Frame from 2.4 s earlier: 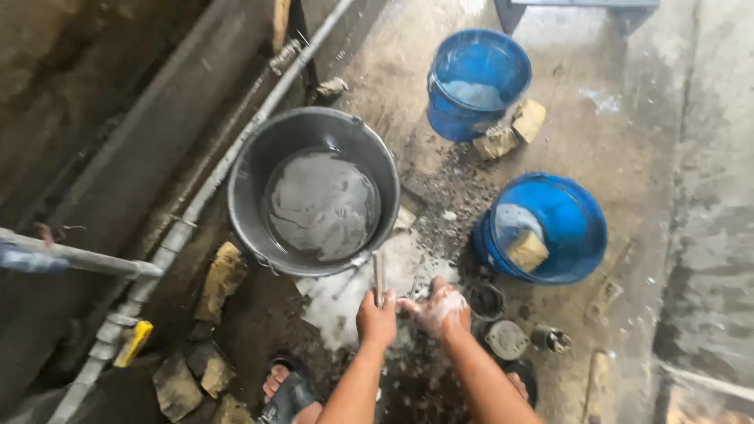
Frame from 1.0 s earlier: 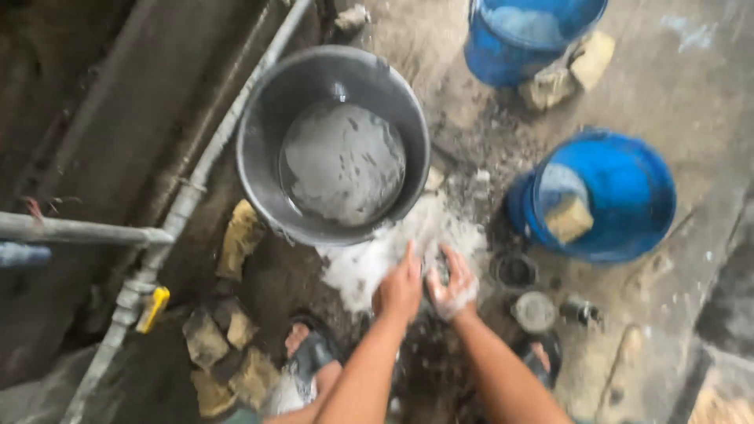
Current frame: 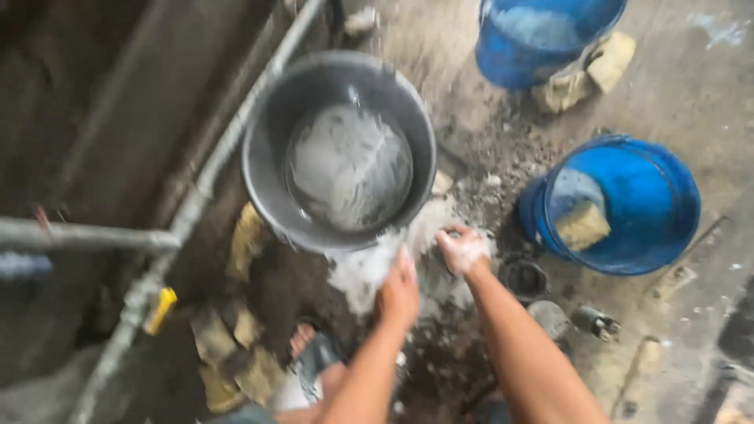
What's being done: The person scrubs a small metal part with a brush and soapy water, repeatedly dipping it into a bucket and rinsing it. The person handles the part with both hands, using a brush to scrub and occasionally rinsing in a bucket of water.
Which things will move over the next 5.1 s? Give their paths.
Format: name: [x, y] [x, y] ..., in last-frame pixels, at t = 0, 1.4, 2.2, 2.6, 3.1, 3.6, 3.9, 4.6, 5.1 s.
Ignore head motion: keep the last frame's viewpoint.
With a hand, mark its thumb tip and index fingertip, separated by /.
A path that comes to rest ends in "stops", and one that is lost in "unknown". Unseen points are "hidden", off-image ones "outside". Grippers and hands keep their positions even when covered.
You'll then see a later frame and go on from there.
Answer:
wooden scrub brush: [402, 250] [399, 290] [419, 293] [414, 275] [409, 261] [419, 262] [425, 295] [432, 285] [426, 292]
small soapy metal housing: [449, 245] [436, 272] [445, 286] [441, 284] [432, 286] [435, 292] [444, 284] [451, 285] [444, 282]
left hand: [409, 263]/[406, 250] [399, 300]/[398, 282] [407, 314]/[410, 298] [405, 292]/[407, 281] [406, 263]/[412, 257] [404, 276]/[413, 259] [420, 323]/[415, 301] [424, 297]/[427, 275] [411, 316]/[414, 297]
right hand: [436, 235]/[442, 235] [426, 272]/[434, 254] [441, 279]/[441, 259] [440, 282]/[439, 263] [434, 281]/[434, 259] [436, 285]/[436, 261] [444, 278]/[450, 254] [448, 281]/[451, 268] [454, 278]/[453, 263]

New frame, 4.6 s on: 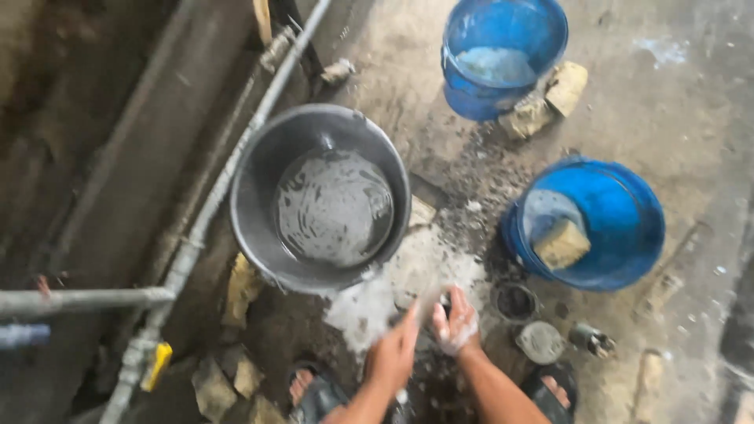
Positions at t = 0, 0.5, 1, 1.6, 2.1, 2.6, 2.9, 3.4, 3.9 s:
wooden scrub brush: [421, 313] [415, 321] [423, 286] [489, 275] [567, 261] [430, 298] [437, 294] [434, 281] [414, 318]
small soapy metal housing: [442, 311] [435, 308] [431, 308] hidden hidden [432, 324] [436, 322] [437, 304] [437, 308]
left hand: [413, 326]/[415, 304] [402, 347]/[404, 328] [411, 304]/[416, 288] [556, 204]/[539, 204] [557, 264]/[535, 277] [417, 317]/[420, 296] [428, 312]/[429, 293] [426, 301]/[425, 281] [416, 349]/[404, 327]
right hand: [438, 308]/[441, 293] [444, 303]/[442, 288] [441, 304]/[438, 286] [476, 277]/[474, 264] [456, 300]/[448, 281] [447, 306]/[450, 289] [444, 307]/[442, 304] [444, 302]/[442, 286] [443, 301]/[444, 292]

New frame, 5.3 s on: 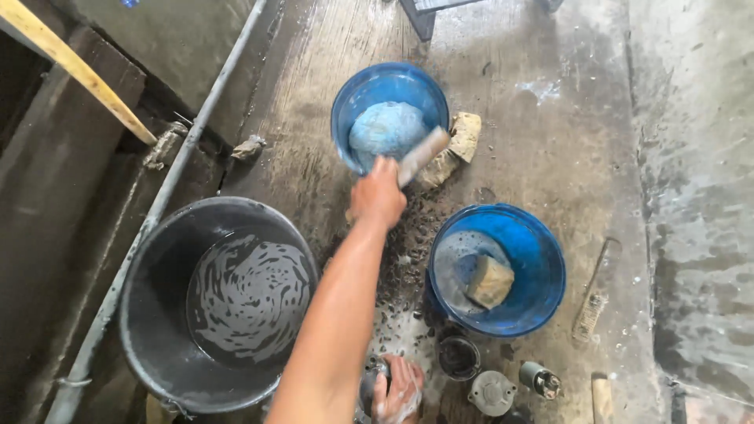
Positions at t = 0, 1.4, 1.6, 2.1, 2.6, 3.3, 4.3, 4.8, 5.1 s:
wooden scrub brush: [419, 158] [363, 296] [365, 244] [369, 286] [352, 391] [356, 402] outside [364, 416] [365, 402]
small soapy metal housing: [375, 380] [373, 390] [377, 391] [376, 391] [373, 392] [376, 400] [409, 387] [398, 370] [397, 374]
blue bucket with pale blue bag: [390, 120] [378, 212] stops
left hand: [395, 193]/[394, 177] [367, 326]/[352, 301] [377, 287]/[348, 252] [365, 326]/[351, 298] [344, 421]/[341, 396] outside/[344, 406] outside outside outside/[356, 404]
right hand: [381, 374]/[380, 359] [385, 372]/[383, 360] [384, 372]/[385, 360] [386, 373]/[385, 358] [387, 373]/[383, 355] [386, 375]/[383, 358] [424, 371]/[412, 356] [410, 362]/[401, 348] [410, 366]/[403, 352]

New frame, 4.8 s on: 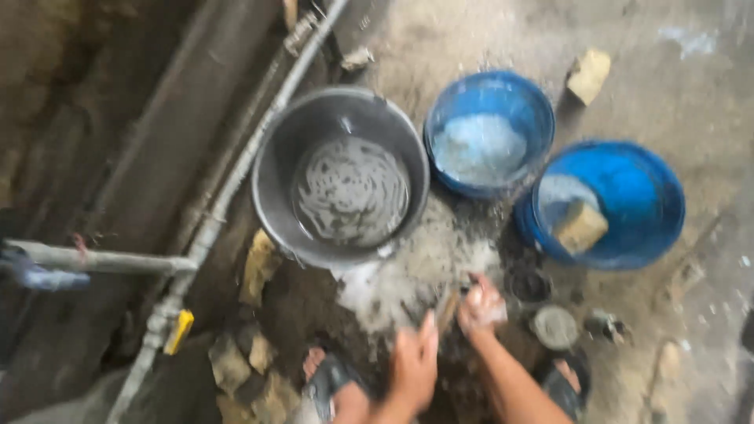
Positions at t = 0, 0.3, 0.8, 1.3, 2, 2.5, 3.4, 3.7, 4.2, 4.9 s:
wooden scrub brush: [443, 312] [445, 301] [437, 303] [439, 276] [442, 287] [450, 268] [499, 143] [471, 207] [429, 301] [480, 187]
left hand: [433, 338]/[431, 319] [435, 324]/[435, 302] [434, 328]/[426, 308] [435, 299]/[432, 282] [434, 309]/[428, 292] [444, 286]/[440, 272] [495, 162]/[480, 150] [471, 138]/[465, 140] [421, 323]/[415, 304] [480, 220]/[466, 191]
right hand: [478, 290]/[472, 276] [481, 291]/[474, 279] [490, 291]/[504, 300] [454, 288]/[460, 272] [457, 289]/[464, 273] [458, 289]/[463, 272] [457, 289]/[466, 273] [457, 290]/[467, 273] [463, 290]/[467, 273] [464, 287]/[467, 274]

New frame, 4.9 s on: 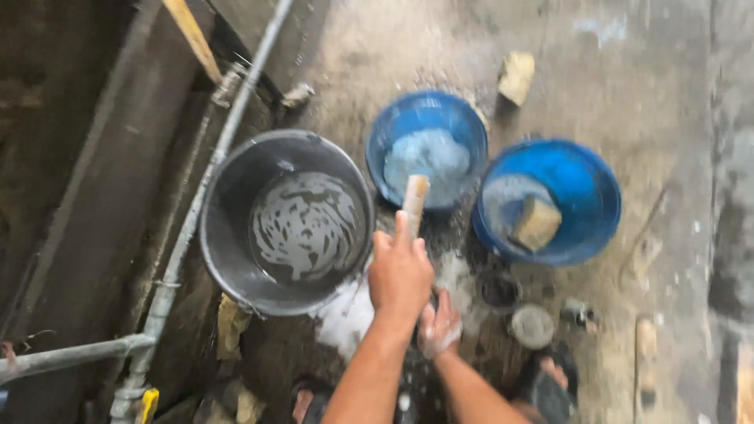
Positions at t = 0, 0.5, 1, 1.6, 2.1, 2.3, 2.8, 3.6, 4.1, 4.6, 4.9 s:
wooden scrub brush: [412, 207] [399, 322] [408, 294] [400, 337] [397, 306] [403, 349] [399, 352] [386, 354] [387, 330] [380, 314] [376, 293]
small soapy metal housing: [431, 309] [421, 308] [422, 308] [423, 306] [419, 308] [425, 309] [422, 310] [448, 284] [417, 300] [406, 293] [405, 287]
left hand: [417, 241]/[401, 213] [400, 352]/[394, 330] [405, 322]/[400, 304] [402, 370]/[393, 352] [400, 325]/[387, 309] [409, 382]/[398, 368] [393, 386]/[389, 364] [380, 375]/[376, 358] [383, 352]/[381, 340] [375, 337]/[371, 318] [377, 313]/[370, 299]
right hand: [425, 304]/[429, 288] [425, 306]/[429, 287] [425, 304]/[429, 285] [426, 303]/[428, 287] [427, 304]/[428, 282] [429, 306]/[430, 287] [406, 306]/[433, 283] [420, 317]/[474, 276] [411, 303]/[421, 274] [405, 280]/[413, 280] [401, 269]/[414, 272]

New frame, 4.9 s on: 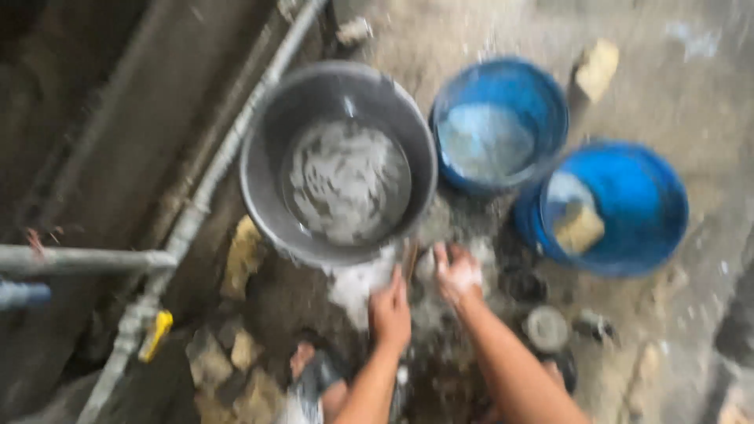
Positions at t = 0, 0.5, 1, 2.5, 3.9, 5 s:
wooden scrub brush: [405, 264] [417, 294] [448, 254] [433, 306] [432, 296] [440, 249]
small soapy metal housing: [436, 264] [439, 276] [443, 280] [436, 293] [437, 301] [445, 304]
left hand: [403, 284]/[398, 269] [410, 312]/[408, 293] [435, 275]/[435, 265] [439, 322]/[424, 298] [431, 318]/[418, 292] [439, 267]/[427, 255]
right hand: [437, 246]/[446, 251] [431, 306]/[455, 254] [437, 301]/[453, 262] [439, 308]/[448, 278] [444, 285]/[436, 281] [446, 314]/[448, 286]

